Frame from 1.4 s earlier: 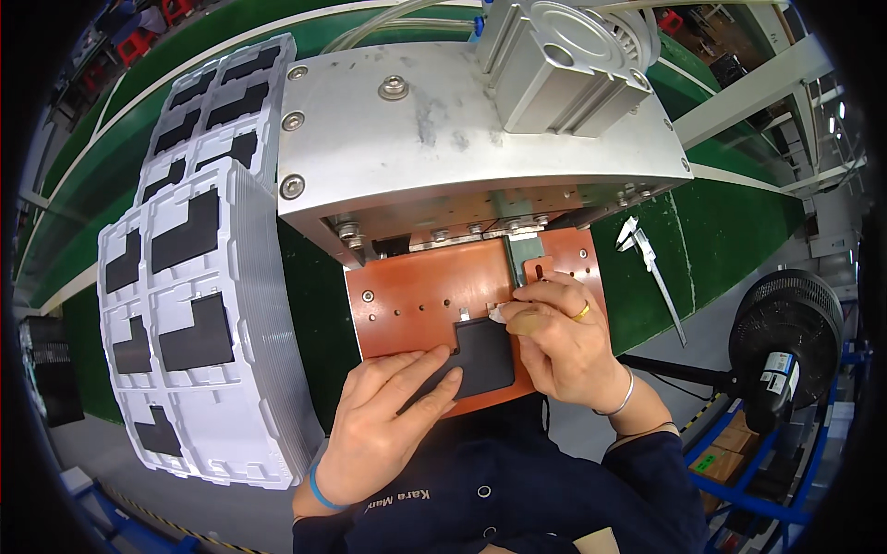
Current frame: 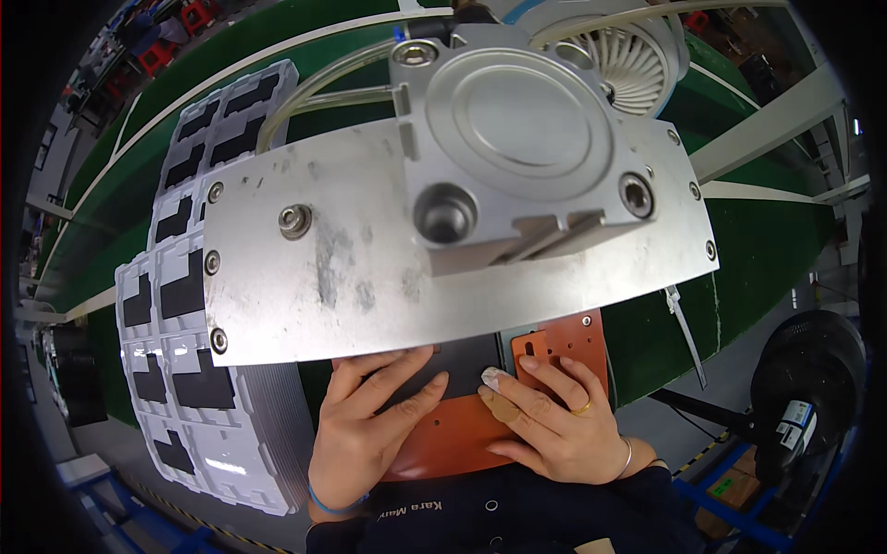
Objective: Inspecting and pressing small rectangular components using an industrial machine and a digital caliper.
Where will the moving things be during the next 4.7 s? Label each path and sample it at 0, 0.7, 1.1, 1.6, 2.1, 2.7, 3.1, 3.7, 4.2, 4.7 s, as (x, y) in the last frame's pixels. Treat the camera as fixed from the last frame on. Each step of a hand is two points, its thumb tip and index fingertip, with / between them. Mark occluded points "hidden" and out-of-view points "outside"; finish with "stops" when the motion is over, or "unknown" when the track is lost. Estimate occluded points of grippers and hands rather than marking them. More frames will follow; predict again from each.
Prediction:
black L-shaped flat component: (460, 367) (462, 366) (460, 366) (457, 354) (341, 472) (241, 467) (241, 467) (246, 459) (210, 253) (244, 192)
white plastic tray of black components: (180, 363) (180, 363) (180, 363) (180, 363) (180, 363) (180, 363) (203, 349) (195, 347) (170, 179) (218, 138)
left hand: (430, 409)/(446, 376) (430, 407)/(446, 376) (431, 409)/(446, 377) (427, 407)/(446, 376) (315, 512)/(324, 500) (215, 463)/(195, 446) (153, 414)/(147, 410) (120, 384)/(136, 371) (93, 231)/(108, 216) (146, 158)/(156, 156)
right hand: (492, 443)/(489, 399) (517, 425)/(528, 397) (493, 438)/(488, 395) (492, 434)/(491, 394) (543, 409)/(557, 366) (499, 435)/(497, 406) (418, 476)/(391, 463) (424, 454)/(408, 441) (416, 455)/(399, 442) (417, 477)/(404, 451)

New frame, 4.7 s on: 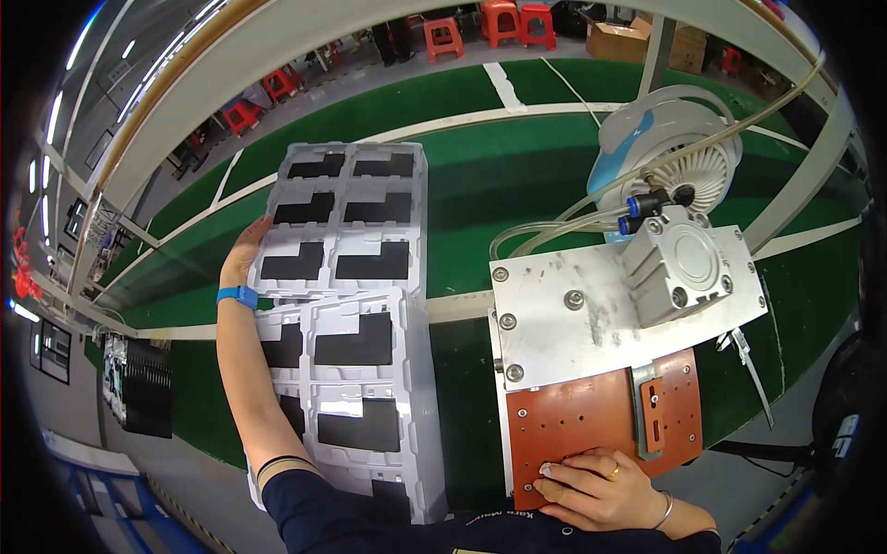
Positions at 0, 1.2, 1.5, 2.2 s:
black L-shaped flat component: (376, 265) (384, 284) stops
white plastic tray of black components: (341, 211) (358, 243) stops
black L-shaped flat component: (281, 349) (259, 350) (552, 454) (588, 451)
left hand: (269, 215)/(279, 215) (273, 354)/(262, 386) (575, 479)/(535, 487) (573, 491)/(586, 467)
right hand: (546, 509)/(541, 485) (649, 471)/(663, 447) (649, 447)/(655, 434) (612, 430)/(608, 418)

